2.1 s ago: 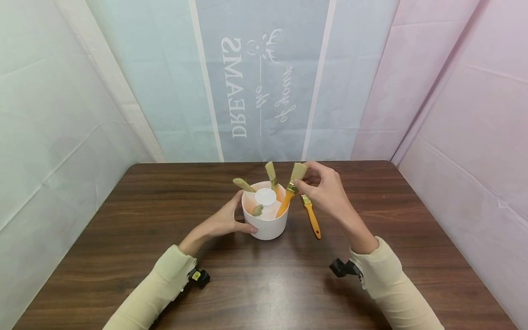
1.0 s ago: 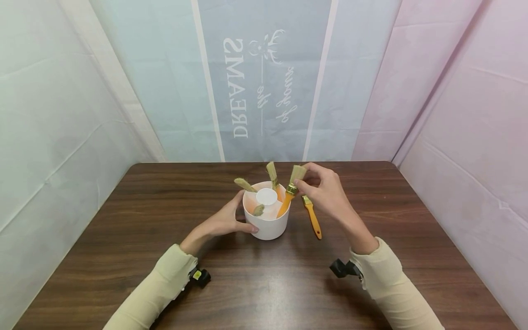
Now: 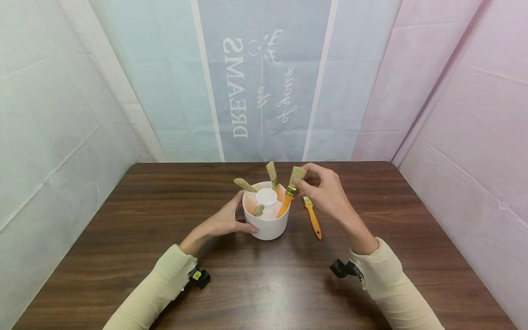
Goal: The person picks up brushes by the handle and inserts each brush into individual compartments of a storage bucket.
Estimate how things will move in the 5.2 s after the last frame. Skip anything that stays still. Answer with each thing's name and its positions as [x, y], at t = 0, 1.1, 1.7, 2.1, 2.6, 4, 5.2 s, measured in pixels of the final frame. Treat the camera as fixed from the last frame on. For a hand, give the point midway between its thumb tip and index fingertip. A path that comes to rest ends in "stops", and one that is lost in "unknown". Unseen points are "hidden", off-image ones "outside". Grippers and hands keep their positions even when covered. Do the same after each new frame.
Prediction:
paintbrush with orange handle: [289, 197] [288, 199] [287, 202] [287, 202] [286, 204] [285, 206] [283, 208]
right hand: [298, 179] [297, 182] [296, 185] [295, 186] [295, 188] [294, 192] [293, 193]

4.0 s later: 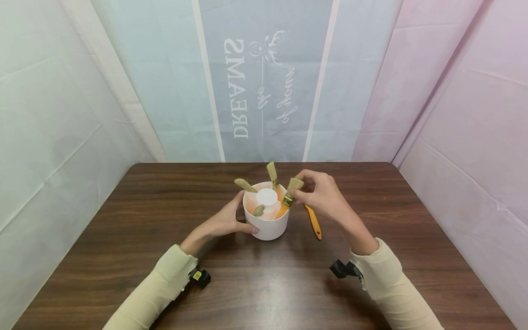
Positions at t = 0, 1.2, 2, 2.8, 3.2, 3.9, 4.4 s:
right hand: [294, 192] [293, 194] [291, 197] [290, 196] [298, 181] [313, 181] [315, 189]

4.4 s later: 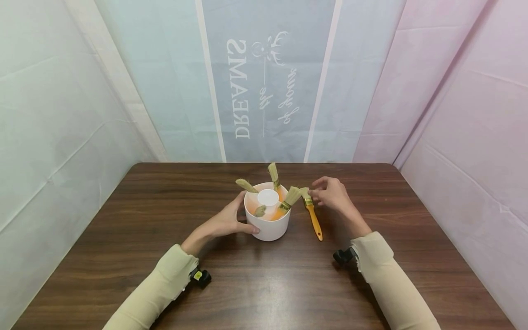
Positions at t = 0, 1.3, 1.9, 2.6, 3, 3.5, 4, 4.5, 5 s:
paintbrush with orange handle: [313, 214] [316, 213] [316, 209] [317, 204] [318, 201] [318, 197] [319, 195] [319, 192] [321, 191]
right hand: [316, 190] [315, 201] [318, 199] [320, 192] [321, 189] [322, 185] [322, 182] [322, 180] [323, 177]

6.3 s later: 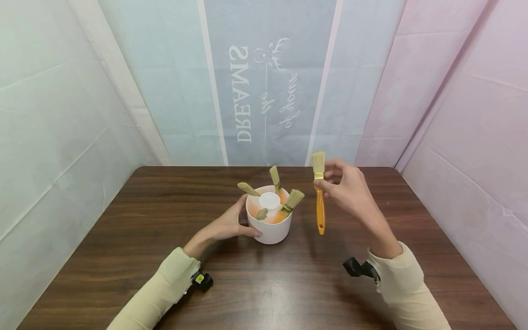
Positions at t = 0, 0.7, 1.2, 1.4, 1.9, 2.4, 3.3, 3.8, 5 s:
paintbrush with orange handle: [319, 192] [316, 191] [315, 190] [310, 188] [303, 184] [300, 181] [292, 185] [288, 188] [286, 189]
right hand: [322, 177] [319, 176] [318, 174] [316, 173] [312, 170] [311, 168] [302, 175] [299, 179] [298, 178]

